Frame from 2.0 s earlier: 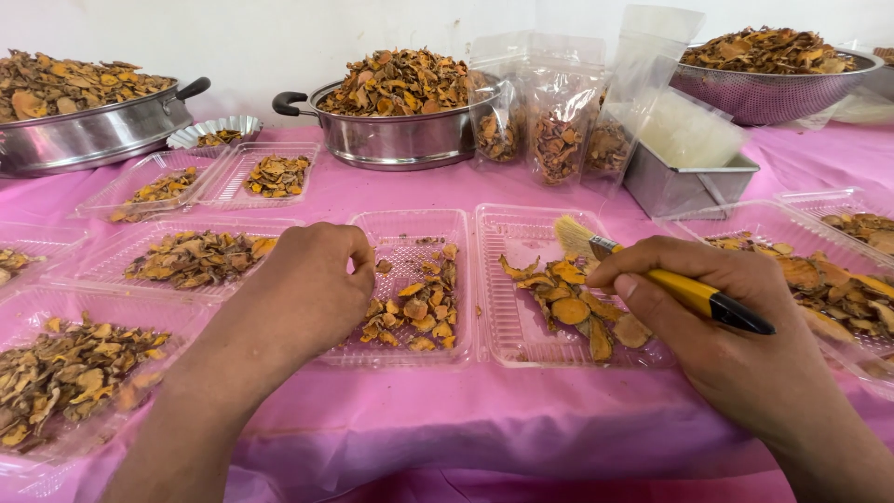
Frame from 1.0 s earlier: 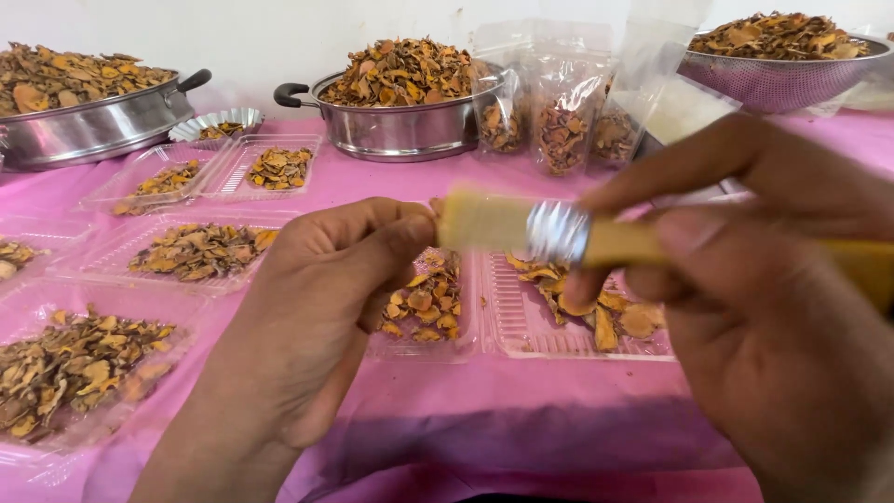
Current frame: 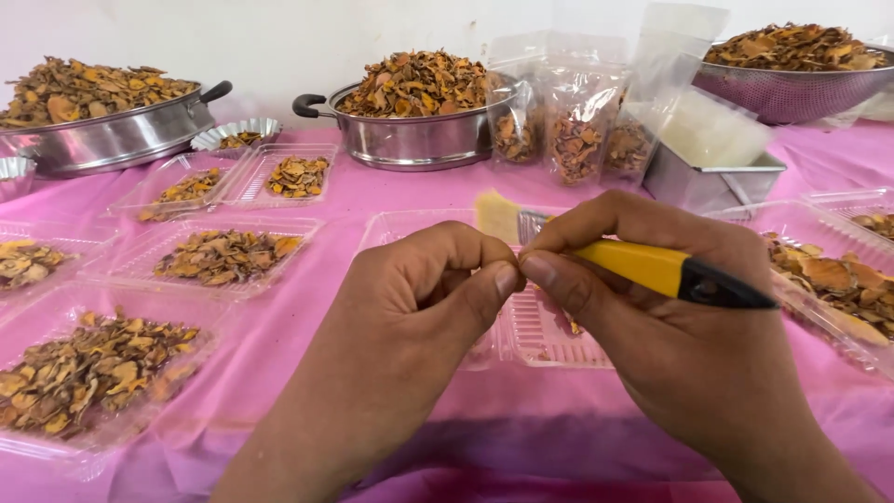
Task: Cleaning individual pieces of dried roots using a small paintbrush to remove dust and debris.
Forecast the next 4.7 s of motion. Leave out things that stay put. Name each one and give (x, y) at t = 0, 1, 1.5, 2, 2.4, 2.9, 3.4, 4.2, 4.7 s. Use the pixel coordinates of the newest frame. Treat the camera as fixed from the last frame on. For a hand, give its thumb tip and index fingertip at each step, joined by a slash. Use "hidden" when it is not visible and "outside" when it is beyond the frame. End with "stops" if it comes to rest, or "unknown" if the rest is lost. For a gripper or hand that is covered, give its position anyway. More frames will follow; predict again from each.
yellow and black paintbrush: (622, 257) hidden hidden hidden (601, 271) (642, 253) (598, 261) hidden hidden
knobbly dried root slice: (520, 260) (482, 256) (461, 252) (436, 231) (521, 258) hidden hidden hidden hidden
small thin dried root slice: hidden hidden hidden hidden hidden hidden (512, 271) (470, 248) (485, 252)
left hand: (514, 271)/(530, 293) (473, 256)/(487, 285) (457, 251)/(434, 298) (423, 233)/(418, 266) (497, 263)/(527, 274) (446, 302)/(416, 327) (509, 279)/(478, 325) (477, 257)/(449, 302) (467, 265)/(447, 304)

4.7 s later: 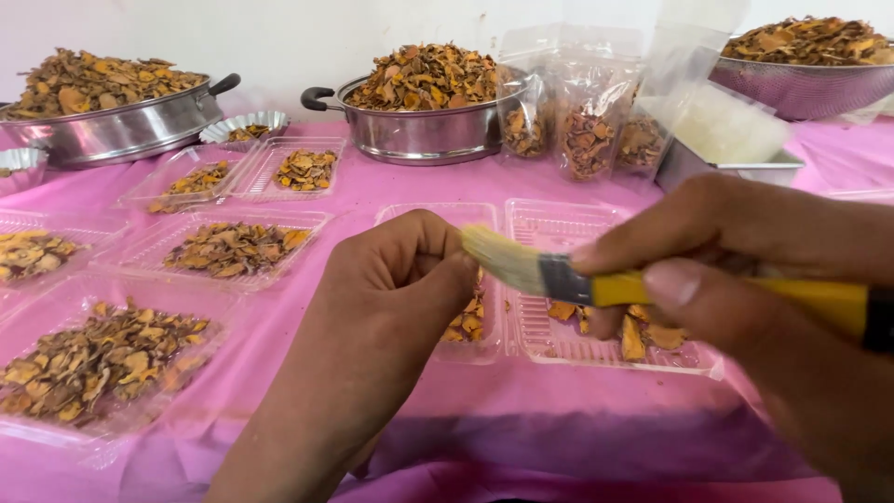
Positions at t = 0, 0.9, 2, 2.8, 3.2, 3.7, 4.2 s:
yellow and black paintbrush: hidden (640, 245) (662, 292) (726, 284) (681, 305) (718, 296) (725, 267)
small thin dried root slice: (489, 245) (520, 253) (476, 244) hidden hidden hidden hidden
left hand: (471, 259)/(451, 298) (504, 264)/(514, 291) (483, 254)/(454, 312) (560, 305)/(537, 324) (554, 291)/(545, 320) (579, 323)/(565, 325) (435, 239)/(414, 270)

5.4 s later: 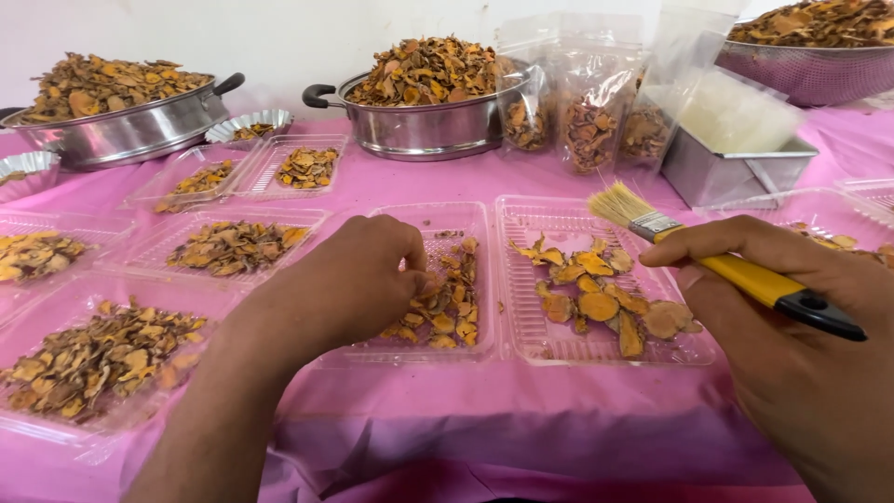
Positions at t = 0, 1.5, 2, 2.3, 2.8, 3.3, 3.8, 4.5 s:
yellow and black paintbrush: (722, 265) (650, 228) (654, 223) (734, 257) (729, 221) (663, 247) (711, 270) (719, 277)
oval orange dried root slice: hidden (549, 228) (549, 226) (489, 211) (495, 220) hidden hidden hidden
left hand: (402, 282)/(411, 304) (518, 219)/(522, 252) (535, 244)/(493, 277) (486, 237)/(451, 265) (496, 236)/(450, 274) (450, 283)/(448, 264) (428, 313)/(424, 317) (419, 305)/(409, 326)
right hand: (689, 260)/(645, 265) (569, 225)/(564, 213) (579, 209)/(566, 232) (747, 156)/(707, 126) (667, 217)/(607, 200) (607, 253)/(598, 271) (658, 256)/(631, 259) (667, 266)/(635, 268)

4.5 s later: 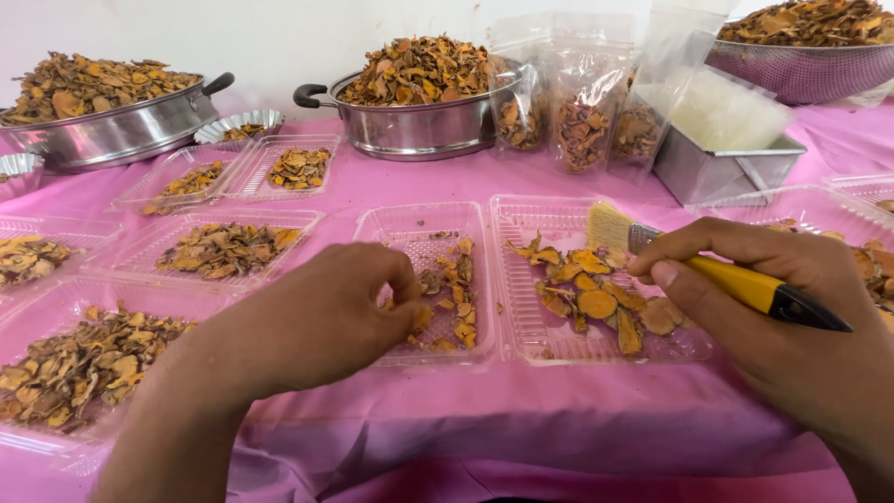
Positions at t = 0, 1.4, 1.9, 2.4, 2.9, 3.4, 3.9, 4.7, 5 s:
yellow and black paintbrush: (715, 272) (653, 208) (661, 214) (669, 221) (677, 228) (662, 273) (688, 284) (695, 301) (799, 194)
orange-brown dried root slice: (420, 317) (513, 217) (499, 194) (467, 177) (575, 208) (560, 252) (568, 268) (565, 270) (549, 265)
left hand: (416, 304)/(406, 325) (508, 240)/(490, 256) (499, 214)/(486, 242) (477, 188)/(444, 236) (523, 228)/(526, 266) (541, 267)/(540, 267) (556, 285)/(546, 282) (562, 303)/(542, 294) (534, 287)/(497, 294)
right hand: (664, 262)/(632, 264) (565, 208)/(548, 230) unknown

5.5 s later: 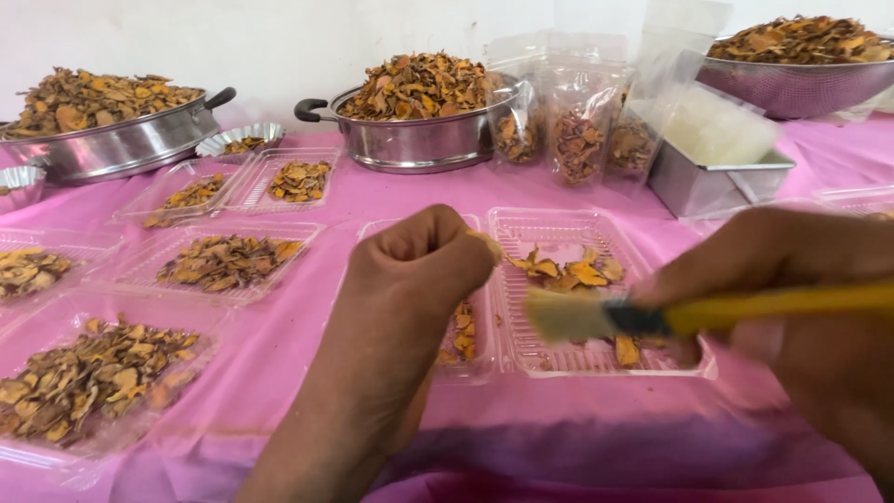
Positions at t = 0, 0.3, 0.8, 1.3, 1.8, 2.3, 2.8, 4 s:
yellow and black paintbrush: (733, 307) (670, 280) (734, 248) (736, 250) (641, 245) (643, 253) (724, 230) (715, 199)
orange-brown dried root slice: (487, 246) (559, 282) hidden hidden hidden hidden hidden hidden
pale brown dried root slice: hidden hidden hidden (399, 263) (536, 236) (533, 253) (495, 240) (520, 226)
left hand: (491, 264)/(433, 291) (563, 306)/(517, 330) (361, 300)/(382, 285) (405, 268)/(389, 295) (522, 241)/(531, 258) (525, 250)/(529, 277) (498, 233)/(470, 274) (508, 246)/(492, 283)
right hand: (732, 280)/(658, 207) (595, 275)/(565, 302) (652, 231)/(644, 256) (664, 244)/(650, 259) (542, 248)/(535, 273) (543, 245)/(539, 288) (628, 245)/(596, 265) (641, 181)/(607, 159)

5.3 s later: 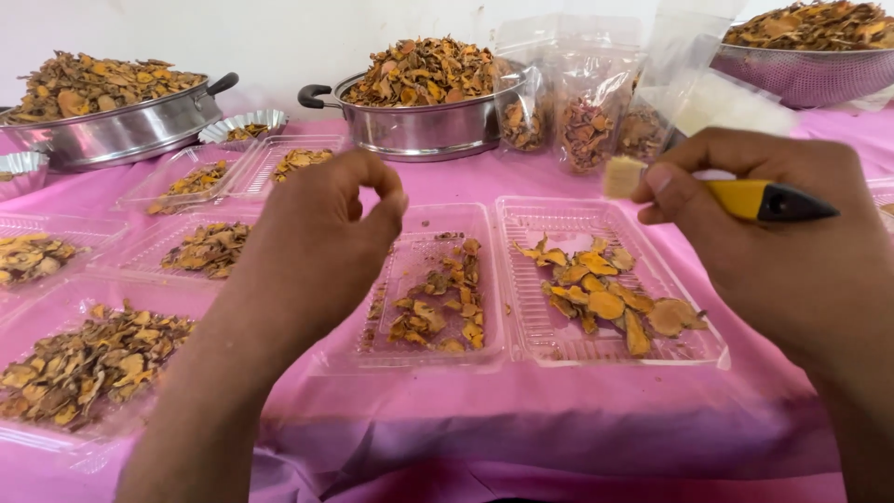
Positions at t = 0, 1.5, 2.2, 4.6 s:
yellow and black paintbrush: (719, 194) (745, 239) (750, 275) (803, 348)
small orange dried root slice: hidden hidden (436, 290) (544, 241)
left hand: (392, 203)/(398, 227) (381, 321)/(400, 337) (452, 268)/(451, 301) (536, 263)/(525, 294)
right hand: (645, 167)/(632, 194) (677, 213)/(652, 222) (685, 251)/(656, 253) (873, 302)/(869, 252)

